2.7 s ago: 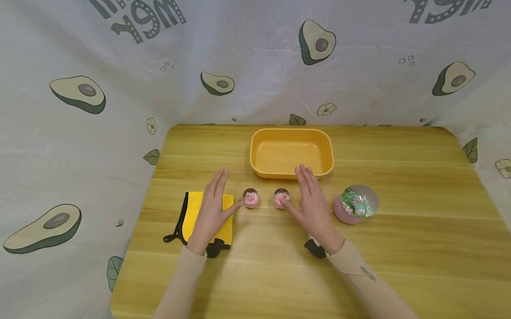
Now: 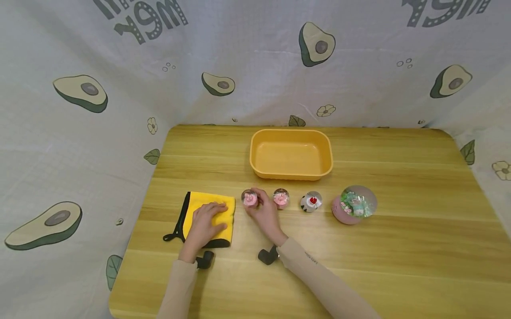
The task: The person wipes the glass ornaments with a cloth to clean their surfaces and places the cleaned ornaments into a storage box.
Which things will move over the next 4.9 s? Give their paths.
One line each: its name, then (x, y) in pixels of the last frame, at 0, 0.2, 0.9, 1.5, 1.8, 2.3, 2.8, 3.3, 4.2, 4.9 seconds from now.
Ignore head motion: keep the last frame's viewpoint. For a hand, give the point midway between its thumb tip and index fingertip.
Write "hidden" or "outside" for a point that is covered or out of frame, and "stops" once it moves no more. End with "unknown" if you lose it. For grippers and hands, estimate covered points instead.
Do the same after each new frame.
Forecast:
yellow cloth with black trim: (208, 219) (208, 219) (212, 217) (223, 210) (236, 201) (254, 206) (265, 208) (264, 210) (255, 209) (259, 209)
small pink-based glass globe: (250, 199) (248, 201) (249, 203) (254, 199) (259, 197) (268, 195) (277, 197) (276, 200) (270, 207) (274, 204)
left hand: (236, 218) (235, 218) (232, 214) (229, 202) (239, 193) (260, 188) (281, 204) (279, 201) (272, 196) (276, 200)
right hand: (257, 199) (256, 202) (257, 204) (265, 201) (273, 200) (282, 195) (289, 195) (285, 201) (279, 209) (285, 203)

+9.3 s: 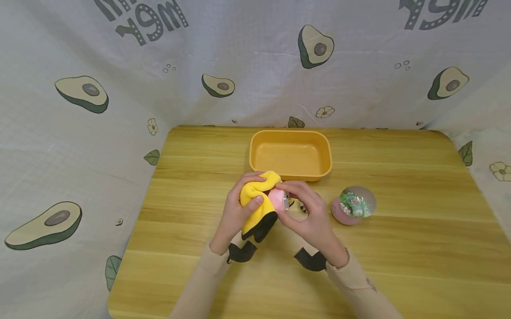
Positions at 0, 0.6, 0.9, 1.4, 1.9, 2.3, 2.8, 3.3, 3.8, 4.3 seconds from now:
small pink-based glass globe: (276, 199) (298, 194) (299, 192) (299, 192) (291, 197) (288, 198) (283, 194) (276, 199) (280, 198) (281, 201)
right hand: (287, 199) (304, 189) (308, 186) (306, 188) (296, 195) (294, 198) (297, 196) (288, 208) (291, 198) (292, 199)

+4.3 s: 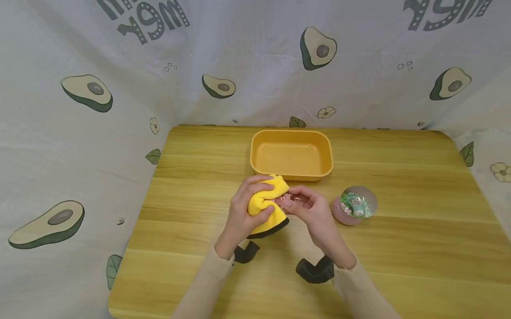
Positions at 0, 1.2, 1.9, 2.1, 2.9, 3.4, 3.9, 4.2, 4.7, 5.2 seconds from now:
yellow cloth with black trim: (267, 206) (256, 208) (263, 205) (258, 207) (256, 209) (261, 208) (261, 208) (256, 210) (254, 210) (248, 209)
left hand: (282, 197) (273, 195) (279, 198) (274, 194) (271, 192) (276, 200) (276, 196) (272, 192) (268, 194) (261, 194)
right hand: (293, 199) (286, 208) (289, 200) (287, 201) (285, 211) (290, 201) (288, 200) (286, 206) (289, 205) (290, 194)

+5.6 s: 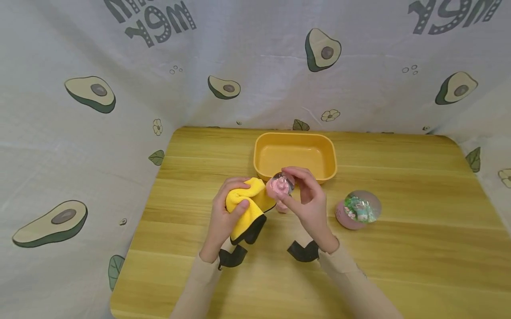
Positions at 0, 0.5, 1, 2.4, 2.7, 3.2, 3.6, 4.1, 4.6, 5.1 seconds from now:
yellow cloth with black trim: (248, 210) (242, 213) (241, 216) (242, 220) (242, 221) (242, 221) (245, 218) stops
small pink-based glass globe: (280, 186) (280, 154) (274, 148) stops
left hand: (259, 195) (251, 198) (251, 201) (251, 205) (252, 206) (252, 207) (255, 204) stops
right hand: (291, 182) (291, 148) (283, 140) (277, 143) (278, 143) (287, 139) (307, 137) (313, 152) (307, 188) (298, 202)

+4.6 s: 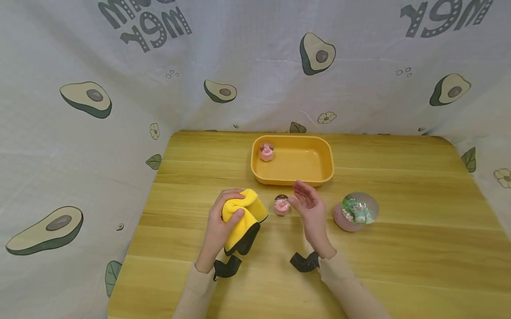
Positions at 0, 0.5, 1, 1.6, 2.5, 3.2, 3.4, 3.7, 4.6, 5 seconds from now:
yellow cloth with black trim: (244, 221) (244, 221) (243, 222) (243, 222) (252, 212) (259, 214) stops
left hand: (253, 205) (255, 205) (254, 206) (253, 206) (263, 197) (273, 198) (273, 201) (275, 204) (278, 202) (276, 196)
right hand: (304, 190) (295, 204) (291, 206) (287, 207) (294, 208) (286, 211) (285, 210) (286, 207) (288, 209) (286, 215)

